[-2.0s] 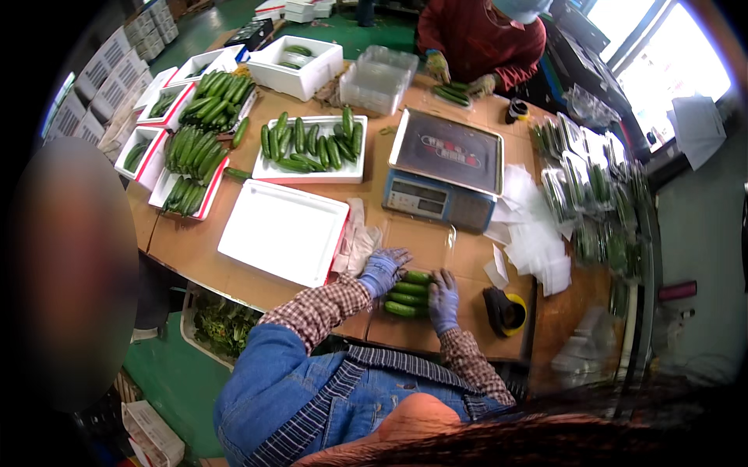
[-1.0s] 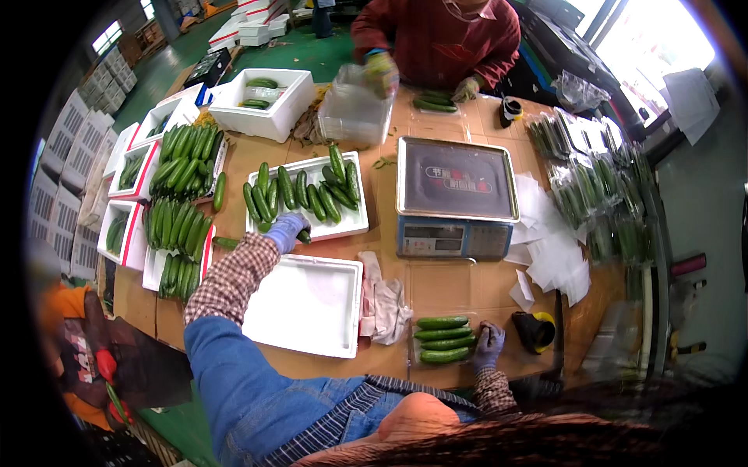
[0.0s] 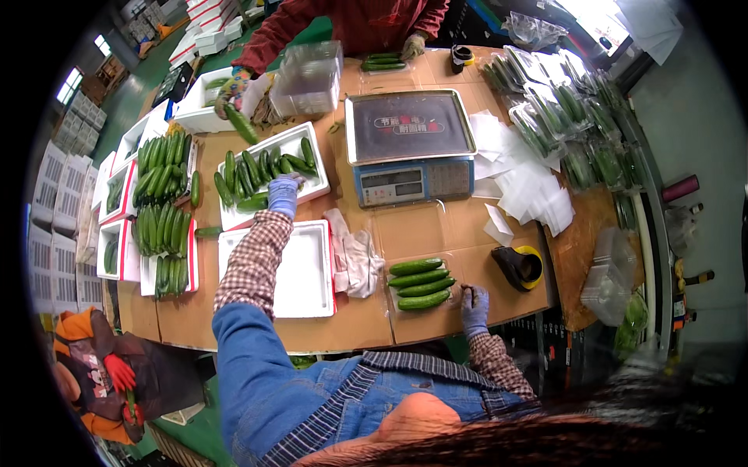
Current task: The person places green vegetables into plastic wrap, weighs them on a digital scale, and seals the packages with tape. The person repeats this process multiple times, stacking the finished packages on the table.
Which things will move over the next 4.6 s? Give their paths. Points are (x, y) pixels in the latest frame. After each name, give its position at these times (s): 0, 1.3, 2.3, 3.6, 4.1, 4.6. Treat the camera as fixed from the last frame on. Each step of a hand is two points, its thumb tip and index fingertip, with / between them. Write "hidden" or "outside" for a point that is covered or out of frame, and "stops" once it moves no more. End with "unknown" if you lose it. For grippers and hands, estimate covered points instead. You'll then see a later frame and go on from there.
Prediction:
clear plastic clamshell box of cucumbers: (421, 285) (421, 284) (427, 267) (468, 263) stops
black tape dispenser with yellow roll: (518, 266) (518, 266) (518, 266) (511, 286) (499, 326) (493, 308)
green cucumber: (296, 167) (426, 281) (430, 265) (471, 264) stops
left hand: (297, 183)/(303, 179) (383, 253)/(377, 244) (386, 297)/(376, 274) (480, 278)/(487, 265) (461, 258)/(461, 260) (457, 264)/(457, 250)
right hand: (468, 291)/(465, 287) (454, 290)/(457, 287) (467, 277)/(464, 274) (507, 311)/(516, 297) (499, 346)/(498, 335) (494, 312)/(498, 314)

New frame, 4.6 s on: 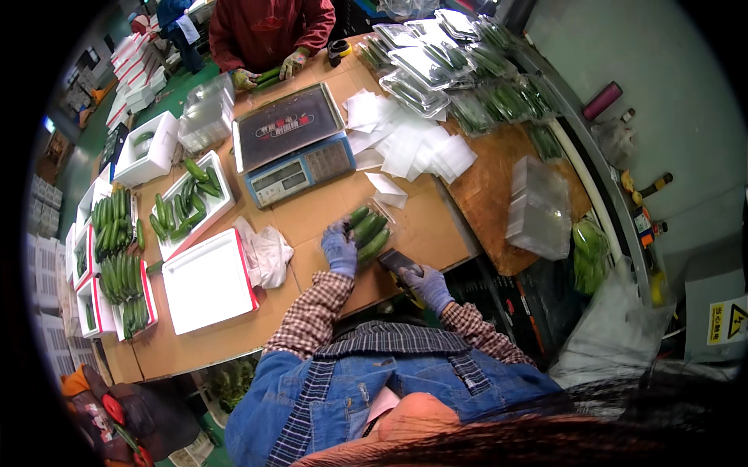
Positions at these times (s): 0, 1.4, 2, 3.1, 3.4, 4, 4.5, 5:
clear plastic clamshell box of cucumbers: (365, 233) (337, 226) (342, 259) (292, 125) (294, 123) (475, 104) stops
black tape dispenser with yellow roll: (403, 270) (417, 266) (435, 227) stops
green cucumber: (367, 229) hidden (343, 258) (290, 122) (292, 120) hidden hidden hidden
left hand: (357, 237)/(351, 223) (336, 252)/(321, 215) (313, 275)/(292, 259) (294, 264)/(293, 258) (296, 260)/(295, 254) (286, 248)/(285, 245) (278, 229)/(276, 226) (287, 256)/(286, 252)
right hand: (401, 272)/(414, 275) (410, 263)/(425, 257) (370, 262)/(386, 253) (340, 115)/(348, 115) (320, 118)/(338, 120) (482, 124)/(481, 125) (570, 209)/(582, 214) (576, 235)/(576, 235)

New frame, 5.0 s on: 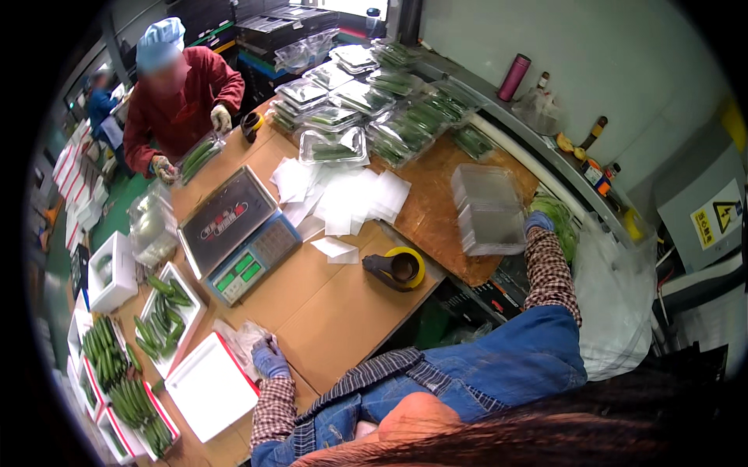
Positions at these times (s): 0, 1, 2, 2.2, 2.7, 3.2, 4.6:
clear plastic clamshell box: hidden (492, 194) (326, 336) (318, 335) stops
white liner sheet: hidden hidden (396, 194) (400, 178) (325, 335) (329, 333) (317, 338)
pair of green cucumbers: hidden hidden hidden (169, 344) (169, 344) (169, 344) (188, 336)
left hand: (271, 343)/(269, 339) (292, 342)/(292, 333) (291, 347)/(267, 340) (292, 354)/(273, 343) (294, 359)/(281, 350) (339, 347)/(335, 338) (196, 349)/(190, 333)
right hand: (534, 216)/(534, 216) (515, 201)/(516, 205) (396, 211)/(397, 204) (404, 194)/(408, 191) (340, 315)/(338, 316) (350, 321)/(351, 295) (264, 359)/(260, 356)

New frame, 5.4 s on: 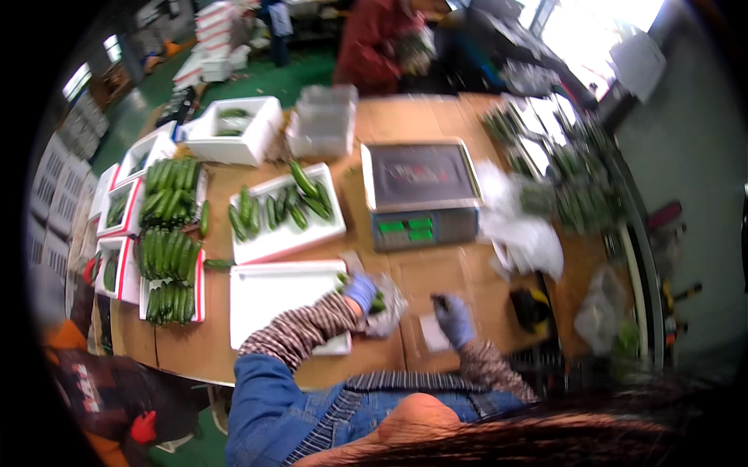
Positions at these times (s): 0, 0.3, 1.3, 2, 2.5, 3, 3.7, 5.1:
pair of green cucumbers: (363, 295) (415, 306) (439, 338) stops
green cucumber: (303, 179) (303, 179) (303, 179) (299, 169) (445, 307) (437, 321) (431, 314) (431, 314)
green cucumber: hidden hidden hidden hidden hidden (313, 211) (317, 215) (436, 319)
left hand: (375, 300)/(366, 293) (406, 314)/(411, 291) (313, 233)/(310, 220) (308, 182)/(290, 165) (438, 319)/(442, 299) (425, 317)/(432, 307) (314, 215)/(322, 210) (413, 328)/(415, 320)
right hand: (436, 301)/(434, 297) (495, 313)/(498, 310) (492, 313)/(490, 313) (491, 317)/(491, 318) (489, 311)/(489, 312) (453, 319)/(464, 310) (485, 313)/(481, 314) (454, 322)/(461, 309)

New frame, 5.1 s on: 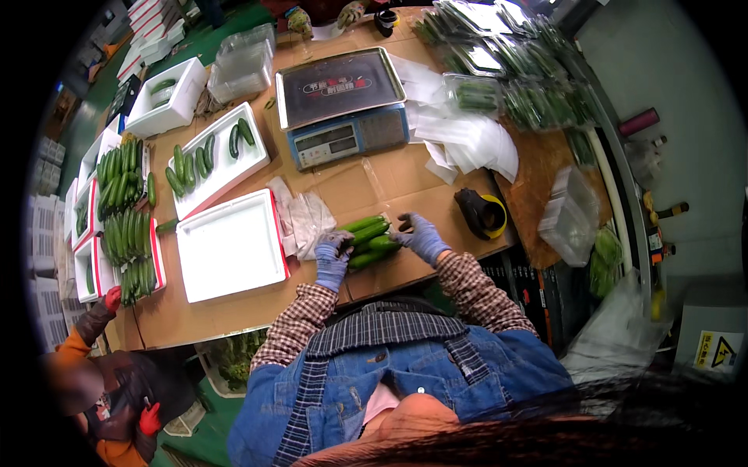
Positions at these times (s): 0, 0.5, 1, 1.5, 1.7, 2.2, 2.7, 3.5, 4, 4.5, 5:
clear plastic clamshell box: (369, 242) (365, 239) (363, 239) (371, 239) (361, 247) (364, 225) (364, 225) (341, 92) (344, 87) stops
pair of green cucumbers: (373, 253) (370, 252) (368, 247) (373, 248) (364, 257) (367, 234) (368, 235) (343, 96) (346, 89) stops
green cucumber: (362, 224) (357, 225) (355, 224) (368, 223) (355, 231) (358, 209) (359, 211) (339, 81) (342, 75) stops
green cucumber: (369, 233) (368, 246) (366, 244) (372, 246) (362, 254) (364, 230) (365, 232) (340, 93) (344, 88) (351, 173) (321, 240)
left hand: (350, 248)/(350, 238) (322, 239)/(317, 227) (298, 203)/(291, 197) (328, 257)/(333, 243) (316, 275)/(310, 266) (323, 252)/(314, 234) (325, 258)/(324, 251) (281, 128)/(278, 123) (328, 97)/(325, 82) (332, 178)/(337, 159) (318, 236)/(324, 228)
right hand: (391, 235)/(400, 220) (385, 248)/(387, 228) (401, 244)/(403, 237) (413, 243)/(406, 252) (401, 249)/(398, 251) (404, 240)/(403, 235) (404, 240)/(403, 235) (402, 89)/(401, 93) (389, 103)/(388, 104) (372, 156)/(361, 164) (342, 241)/(337, 230)

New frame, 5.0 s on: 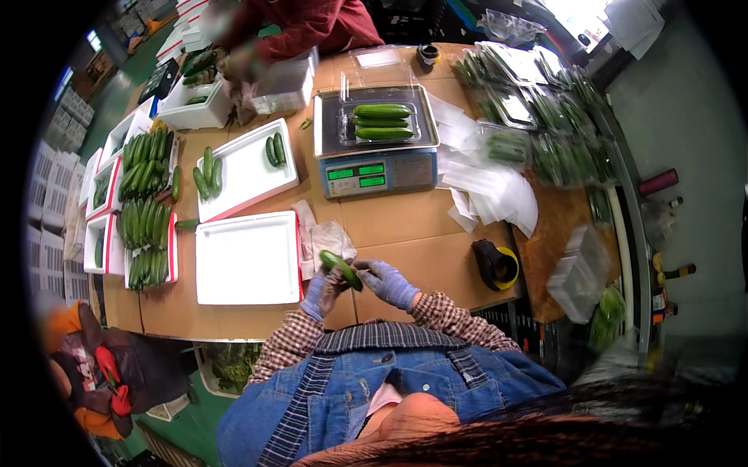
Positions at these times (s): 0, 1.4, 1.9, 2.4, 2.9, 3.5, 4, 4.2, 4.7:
black tape dispenser with yellow roll: (496, 265) (496, 265) (496, 265) (496, 265) (496, 265) (478, 272) (438, 295) (443, 320) (415, 313)
clear plastic clamshell box: (381, 123) (387, 126) (386, 138) (400, 246) (414, 257) (411, 248) (406, 246) (400, 251) (401, 244)
pair of green cucumbers: (382, 128) (386, 134) (387, 147) (400, 255) (424, 270) (419, 257) (414, 254) (410, 262) (401, 257)
green cucumber: (381, 110) (387, 114) (383, 127) (399, 231) (406, 246) (399, 239) (397, 235) (401, 234) (405, 232)
green cucumber: (340, 270) (388, 121) (384, 137) (397, 242) (411, 254) (404, 244) stops
left hand: (338, 265)/(344, 258) (341, 86)/(346, 85) (342, 151)/(348, 144) (354, 265)/(354, 247) (406, 286)/(427, 266) (422, 269)/(428, 256) (412, 262)/(414, 261) (402, 248)/(401, 248) (395, 241)/(395, 238)
right hand: (360, 274)/(356, 262) (434, 133)/(433, 137) (423, 154)/(421, 154) (429, 264)/(429, 258) (456, 270)/(462, 264) (469, 297)/(482, 281) (439, 319)/(447, 301) (447, 338)/(443, 328) (417, 316)/(410, 316)

